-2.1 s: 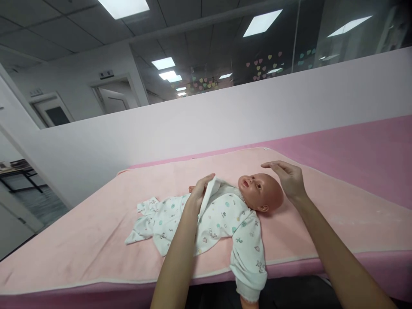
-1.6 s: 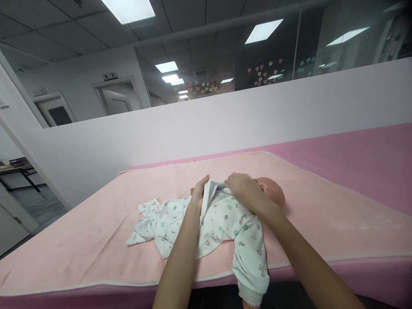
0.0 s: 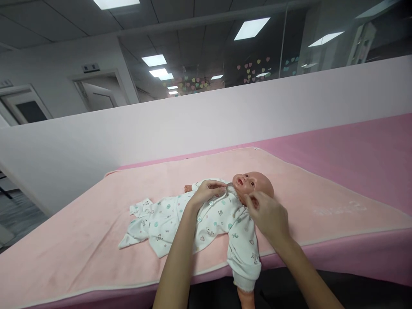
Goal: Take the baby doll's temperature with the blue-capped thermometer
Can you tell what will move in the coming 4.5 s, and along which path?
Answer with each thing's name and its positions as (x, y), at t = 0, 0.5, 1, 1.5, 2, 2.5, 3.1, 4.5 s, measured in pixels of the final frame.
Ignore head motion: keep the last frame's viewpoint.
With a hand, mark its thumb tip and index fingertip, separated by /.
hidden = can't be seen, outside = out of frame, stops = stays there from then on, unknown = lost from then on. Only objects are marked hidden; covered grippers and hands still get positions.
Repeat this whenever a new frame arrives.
blue-capped thermometer: (266, 216) (270, 215) (277, 214) stops
right hand: (250, 198)/(252, 205) (279, 219)/(270, 216) (260, 203)/(250, 201) (230, 194)/(223, 191) (227, 196)/(223, 191) (227, 195)/(223, 192) (226, 195)/(222, 195) (227, 195)/(224, 192)

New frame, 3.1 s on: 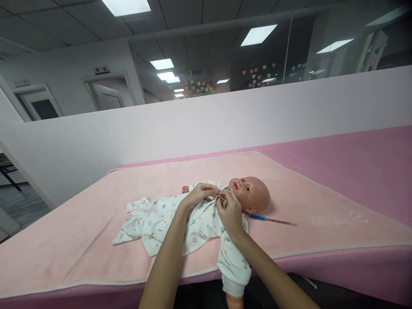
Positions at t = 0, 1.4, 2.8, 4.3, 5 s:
left hand: (220, 195)/(222, 193) (221, 196)/(224, 195) (219, 198)/(220, 192) (218, 198)/(216, 193) (212, 212)/(216, 196)

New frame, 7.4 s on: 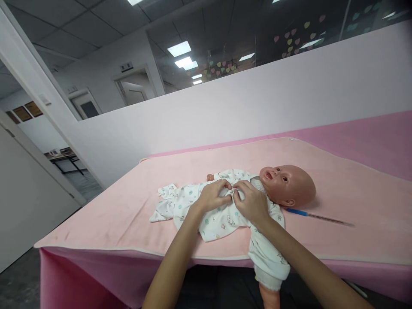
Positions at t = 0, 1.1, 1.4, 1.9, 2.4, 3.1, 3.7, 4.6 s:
left hand: (230, 198)/(232, 191) (230, 196)/(232, 193) (232, 192)/(233, 192) (230, 200)/(233, 197) (232, 196)/(234, 195) (235, 199)/(234, 197) (236, 201)/(234, 202) (224, 206)/(222, 203)
right hand: (239, 192)/(234, 189) (238, 192)/(233, 191) (238, 190)/(235, 191) (239, 193)/(238, 193) (239, 192)/(238, 193) (242, 190)/(239, 189) (240, 190)/(234, 187) (228, 202)/(223, 199)

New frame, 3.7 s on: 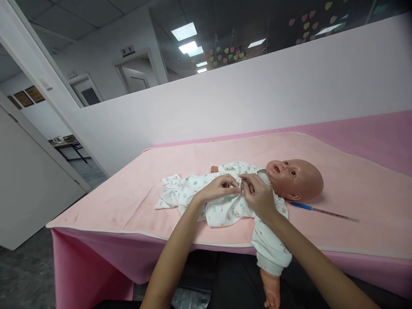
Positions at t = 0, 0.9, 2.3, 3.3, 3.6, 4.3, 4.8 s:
left hand: (242, 191)/(239, 192) (229, 196)/(227, 193) (228, 200)/(227, 196) (225, 197)/(225, 195) (225, 197)/(224, 193) (226, 201)/(224, 194) (226, 200)/(224, 195)
right hand: (246, 182)/(239, 178) (233, 192)/(229, 189) stops

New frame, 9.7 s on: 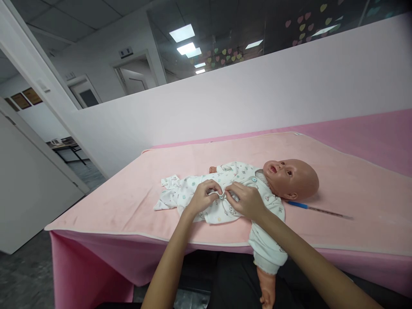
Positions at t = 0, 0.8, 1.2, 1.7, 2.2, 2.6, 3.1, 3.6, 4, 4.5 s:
left hand: (217, 196)/(222, 197) (217, 197)/(222, 196) (216, 197)/(222, 196) (227, 200)/(223, 196) (221, 198)/(221, 198) (207, 189)/(209, 194) (222, 195)/(222, 193) (223, 194)/(223, 191) (225, 193)/(226, 190) (213, 192)/(212, 196)

